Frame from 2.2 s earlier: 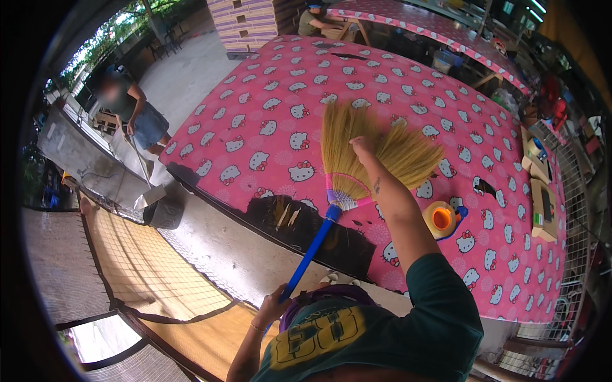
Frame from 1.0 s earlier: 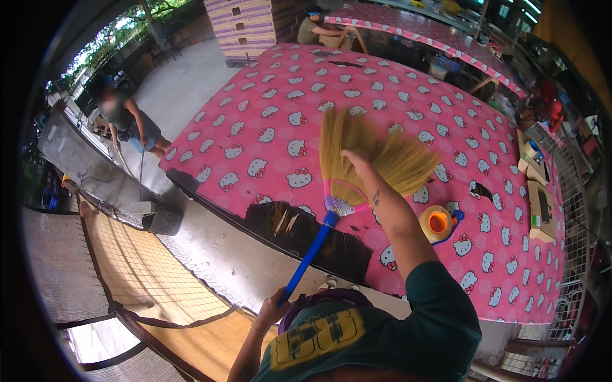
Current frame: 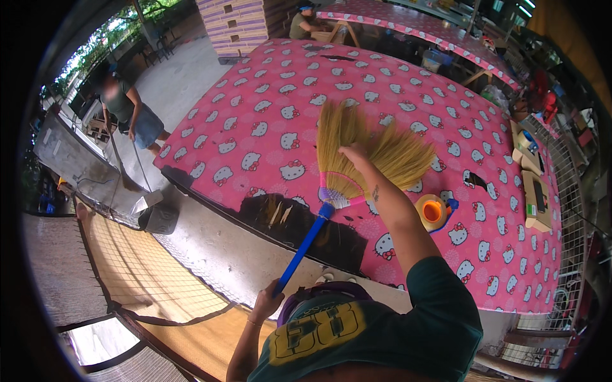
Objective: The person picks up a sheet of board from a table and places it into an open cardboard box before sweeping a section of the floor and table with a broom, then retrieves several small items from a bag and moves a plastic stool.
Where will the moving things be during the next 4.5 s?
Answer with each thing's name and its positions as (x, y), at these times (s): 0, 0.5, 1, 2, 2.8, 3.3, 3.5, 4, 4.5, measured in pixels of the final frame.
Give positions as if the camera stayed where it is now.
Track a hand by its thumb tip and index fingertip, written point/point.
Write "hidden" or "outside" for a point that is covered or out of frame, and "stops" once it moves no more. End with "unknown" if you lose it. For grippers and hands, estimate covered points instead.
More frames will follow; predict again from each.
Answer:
loose broom grass strands: hidden (364, 112) (385, 105) (370, 125) (363, 127) (355, 124) (384, 119) (370, 137) (383, 133)
right hand: (342, 149)/(346, 150) (353, 127)/(353, 129) (372, 123)/(375, 119) (342, 156)/(346, 152) (342, 155)/(346, 153) (341, 158)/(344, 154) (366, 138)/(365, 140) (370, 155)/(373, 160) (370, 148)/(375, 150)

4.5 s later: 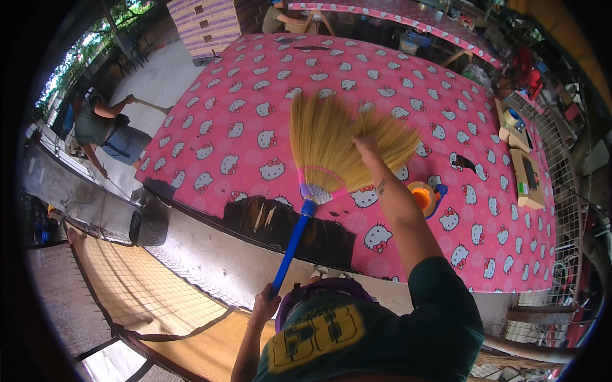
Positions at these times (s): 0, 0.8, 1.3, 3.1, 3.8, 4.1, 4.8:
grass broom with blue handle: (313, 196) (316, 196) (264, 148) (479, 185) (288, 123) (216, 125) (204, 167)
loose broom grass strands: (363, 122) (365, 124) (418, 89) (536, 321) (431, 104) (360, 91) (282, 91)
left hand: (277, 297)/(276, 285) (277, 296)/(276, 283) (234, 274)/(230, 266) (355, 293)/(355, 284) (265, 266)/(264, 260) (235, 274)/(238, 267) (248, 309)/(252, 298)
right hand: (351, 139)/(356, 140) (352, 138)/(355, 143) (396, 120)/(390, 121) (519, 298)/(522, 292) (372, 106)/(371, 105) (306, 113)/(306, 112) (238, 120)/(239, 121)

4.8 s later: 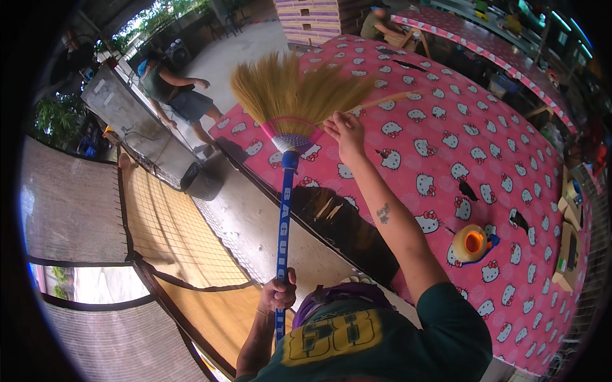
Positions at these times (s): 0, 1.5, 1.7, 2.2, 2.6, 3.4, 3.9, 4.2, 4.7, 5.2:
grass broom with blue handle: (291, 145) (245, 134) (255, 123) (268, 126) (261, 119) (191, 8) (284, 54) (339, 149) (349, 195) (352, 194)
loose broom grass strands: (382, 100) (372, 72) (383, 81) (397, 83) (442, 113) (447, 127) (463, 135) (480, 134) (391, 124) (378, 121)
left hand: (281, 287)/(290, 279) (267, 273)/(269, 271) (262, 277)/(275, 276) (267, 280)/(284, 277) (270, 267)/(278, 259) (179, 219)/(198, 209) (260, 221)/(255, 218) (293, 262)/(288, 258) (304, 289)/(299, 284) (310, 289)/(302, 284)
right hand: (336, 113)/(335, 114) (316, 85)/(313, 87) (328, 89)/(328, 91) (345, 90)/(343, 91) (400, 106)/(398, 106) (408, 122)/(407, 122) (429, 129)/(428, 128) (443, 131)/(441, 128) (384, 150)/(383, 151) (378, 154)/(380, 155)

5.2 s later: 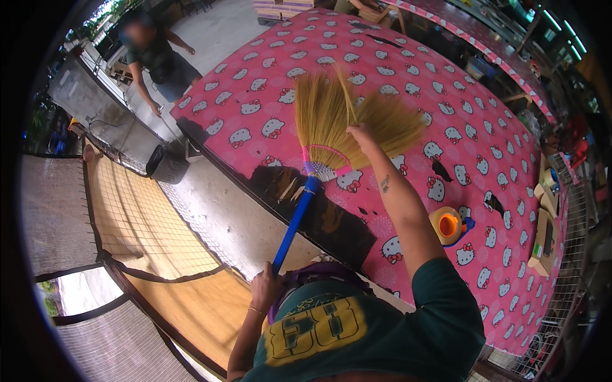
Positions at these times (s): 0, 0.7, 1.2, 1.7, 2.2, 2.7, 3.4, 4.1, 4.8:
grass broom with blue handle: (318, 173) (321, 174) (318, 175) (316, 175) (302, 159) (293, 122) (288, 117) (315, 15) (315, 15)
loose broom grass strands: (346, 95) (356, 97) (359, 106) (354, 105) (378, 104) (368, 144) (373, 143) (281, 111) (264, 88)
left hand: (278, 275)/(270, 270) (275, 273)/(269, 268) (274, 274)/(269, 270) (275, 275)/(268, 270) (274, 266)/(266, 259) (251, 233)/(242, 220) (229, 207)/(220, 199) (219, 246)/(217, 242) (191, 221)/(191, 220)
right hand: (346, 130)/(348, 131) (351, 128)/(355, 133) (351, 131)/(353, 137) (349, 128)/(352, 133) (367, 116)/(364, 113) (347, 161)/(345, 159) (348, 160)/(347, 160) (273, 118)/(273, 121) (246, 89)/(245, 89)

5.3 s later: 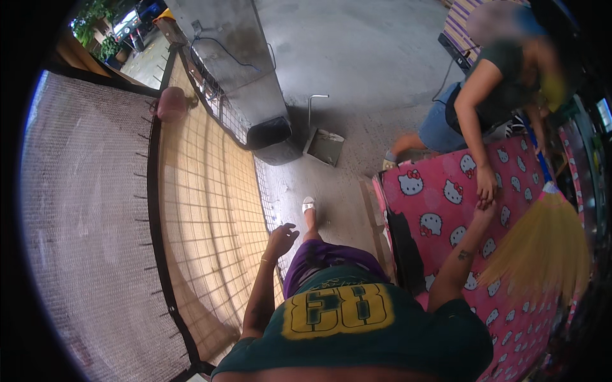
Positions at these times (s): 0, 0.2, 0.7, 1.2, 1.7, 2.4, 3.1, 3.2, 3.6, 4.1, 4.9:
loose broom grass strands: (470, 196) (467, 181) (455, 143) hidden hidden hidden hidden hidden hidden hidden hidden
long-handled metal dustpan: (324, 146) (324, 146) (324, 146) (324, 128) (335, 81) (325, 71) (317, 60) (321, 60) (334, 53) (351, 54) hidden
worn broom with tan handle: hidden hidden hidden (251, 74) (251, 74) (251, 74) (239, 80) (242, 77) (264, 59) (304, 62) (353, 118)
left hand: (298, 232)/(293, 226) (296, 187)/(293, 181) (313, 106)/(317, 95) (312, 71)/(313, 70) (326, 53)/(328, 53) (286, 52)/(286, 50) (218, 80)/(217, 82) (224, 76)/(222, 76) (254, 53)/(252, 54) (291, 46)/(290, 48) (343, 83)/(352, 88)
right hand: (494, 197)/(491, 195) (489, 196)/(488, 200) (436, 141)/(442, 138) (429, 113)/(433, 113) (347, 52)/(348, 53) (331, 44)/(329, 46) (340, 44)/(341, 47) (342, 46)/(343, 49) (334, 50)/(336, 53) (378, 81)/(378, 84) (320, 167)/(320, 169)

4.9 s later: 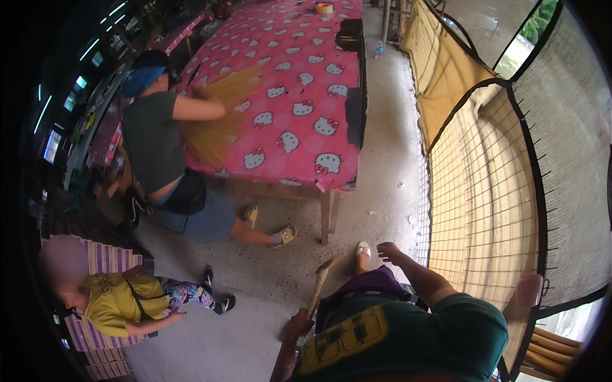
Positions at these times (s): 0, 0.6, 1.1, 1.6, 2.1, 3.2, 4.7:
worn broom with tan handle: (319, 285) (404, 151) (393, 112) (368, 90) (364, 83) (360, 79) (342, 99)
teal plastic stool: hidden (346, 86) (346, 86) (346, 86) (346, 86) (377, 74) (393, 56)
left hand: (315, 324)/(306, 316) (387, 185)/(383, 174) (388, 127)/(382, 124) (377, 92)/(368, 97) (374, 83)/(365, 85) (383, 77)/(372, 80) (360, 99)/(355, 102)
right hand: (376, 245)/(375, 246) (521, 58)/(502, 17) (466, 0)/outside (399, 32)/(393, 34) (343, 60)/(334, 67) (405, 49)/(397, 52) (385, 36)/(389, 34)

